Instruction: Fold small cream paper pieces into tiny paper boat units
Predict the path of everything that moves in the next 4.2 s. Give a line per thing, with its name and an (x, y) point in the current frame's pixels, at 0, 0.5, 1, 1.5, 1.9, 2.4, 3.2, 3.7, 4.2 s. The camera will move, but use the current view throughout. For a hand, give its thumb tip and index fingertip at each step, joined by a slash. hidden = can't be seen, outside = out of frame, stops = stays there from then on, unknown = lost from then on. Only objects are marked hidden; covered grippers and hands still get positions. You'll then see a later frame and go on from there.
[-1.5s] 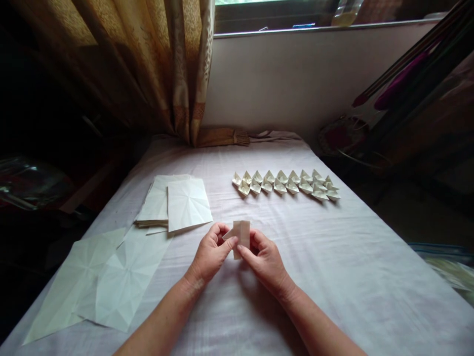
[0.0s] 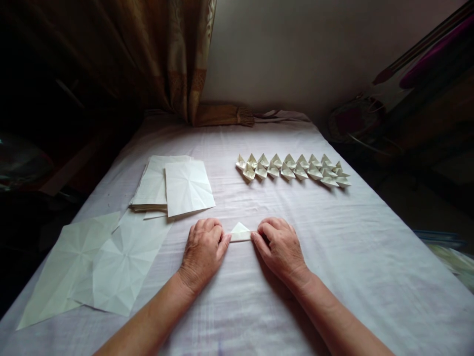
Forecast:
small folded cream paper piece: (240, 232) (240, 233) (238, 232) (240, 234) (239, 234) (243, 233) (243, 234) (237, 226) (226, 240)
left hand: (227, 236)/(223, 243) (228, 234)/(224, 240) (227, 235)/(222, 236) (226, 234)/(223, 234) (219, 236)/(225, 233) (231, 265)/(236, 242) (231, 236)/(230, 245) (224, 226)/(222, 222) (226, 229)/(222, 219)
right hand: (254, 232)/(259, 240) (255, 233)/(260, 241) (247, 240)/(237, 235) (258, 254)/(250, 238) (262, 253)/(254, 236) (262, 253)/(254, 236) (253, 242)/(247, 234) (254, 226)/(249, 231) (235, 228)/(234, 223)

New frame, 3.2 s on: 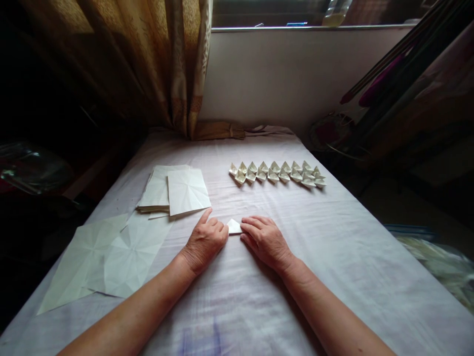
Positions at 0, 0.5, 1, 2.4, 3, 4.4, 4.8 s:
small folded cream paper piece: (234, 227) (228, 218) (219, 231) (222, 234) (219, 232) (223, 226) (224, 228)
left hand: (223, 228)/(223, 237) (217, 218)/(216, 216) (219, 221)/(216, 215) (223, 231)/(221, 231) (220, 226)/(224, 230) stops
right hand: (243, 234)/(238, 228) (242, 217)/(238, 223) (227, 221)/(226, 217) (231, 225)/(228, 220) (229, 224)/(222, 222) (228, 226)/(226, 228) (230, 227)/(228, 231)

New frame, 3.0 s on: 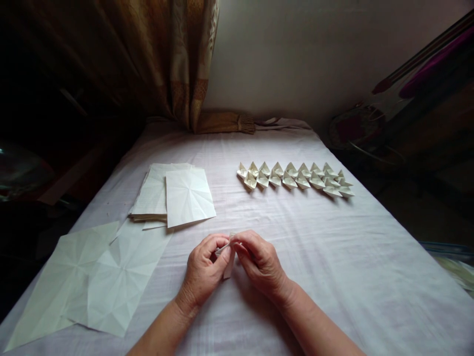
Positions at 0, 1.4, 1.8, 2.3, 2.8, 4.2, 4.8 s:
small folded cream paper piece: (228, 255) (232, 246) (234, 249) (233, 247) (229, 246) (231, 235) (232, 234)
left hand: (229, 247)/(233, 250) (229, 250)/(233, 252) (228, 250)/(233, 250) (228, 249)/(232, 250) (228, 249)/(224, 238) (217, 237)/(215, 232) (218, 237)/(219, 238)
right hand: (240, 245)/(232, 243) (239, 247)/(236, 249) (240, 247)/(239, 252) (238, 246)/(241, 240) (237, 248)/(235, 243) (242, 241)/(241, 245) (243, 239)/(242, 240)

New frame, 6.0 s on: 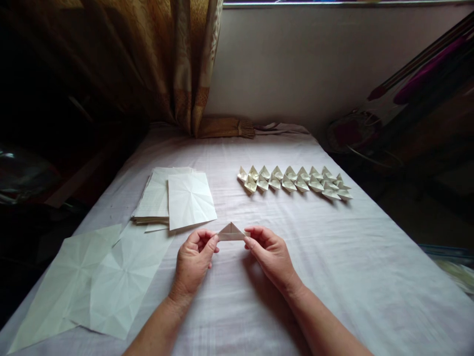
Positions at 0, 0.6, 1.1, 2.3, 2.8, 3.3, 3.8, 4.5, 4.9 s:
small folded cream paper piece: (231, 233) (231, 237) (232, 239) (231, 239) (228, 240) (227, 245) (228, 248) (232, 252) (233, 255)
left hand: (218, 237)/(214, 238) (217, 243)/(216, 248) (212, 247)/(215, 251) (222, 240)/(216, 244) (219, 240)/(217, 247) (226, 247)/(232, 249) (235, 255)/(230, 245) (234, 260)/(239, 257) (232, 264)/(239, 257)
right hand: (245, 239)/(244, 234) (245, 240)/(245, 245) (246, 247)/(241, 244) (245, 238)/(243, 244) (240, 245)/(232, 246) (238, 255)/(229, 252) (244, 256)/(234, 253) (239, 248)/(234, 247) (241, 247)/(236, 252)

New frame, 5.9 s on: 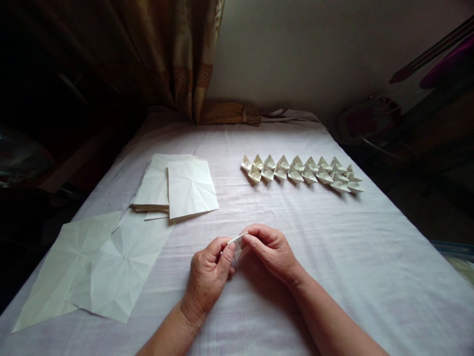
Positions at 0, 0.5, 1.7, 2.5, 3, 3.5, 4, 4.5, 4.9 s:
small folded cream paper piece: (236, 245) (240, 247) (241, 234) (244, 229) (243, 231) (238, 234) (240, 233) (245, 231) (245, 231)
left hand: (233, 245)/(237, 251) (236, 247)/(237, 254) (238, 258)/(246, 239) (242, 260)/(245, 240) (241, 258)/(245, 240) (239, 258)/(241, 243) (240, 260)/(244, 241) stops
right hand: (243, 236)/(242, 244) (243, 234)/(241, 241) (246, 232)/(239, 220) (251, 241)/(246, 221) (250, 245)/(249, 224) (242, 238)/(238, 222) (244, 236)/(240, 221) (253, 254)/(244, 239) (253, 251)/(245, 239)

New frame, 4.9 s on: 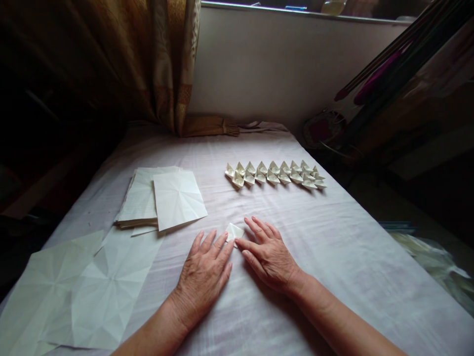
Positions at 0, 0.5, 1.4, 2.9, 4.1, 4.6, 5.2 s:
left hand: (231, 262)/(236, 243) (232, 262)/(237, 247) (233, 265)/(236, 247) (212, 246)/(217, 232) (236, 266)/(240, 248) (241, 269)/(243, 250) (242, 270)/(245, 248)
right hand: (243, 252)/(235, 242) (233, 235)/(229, 225) (235, 241)/(231, 224) (239, 235)/(236, 243) (246, 238)/(243, 236) (239, 240)/(232, 231) (241, 240)/(234, 227)

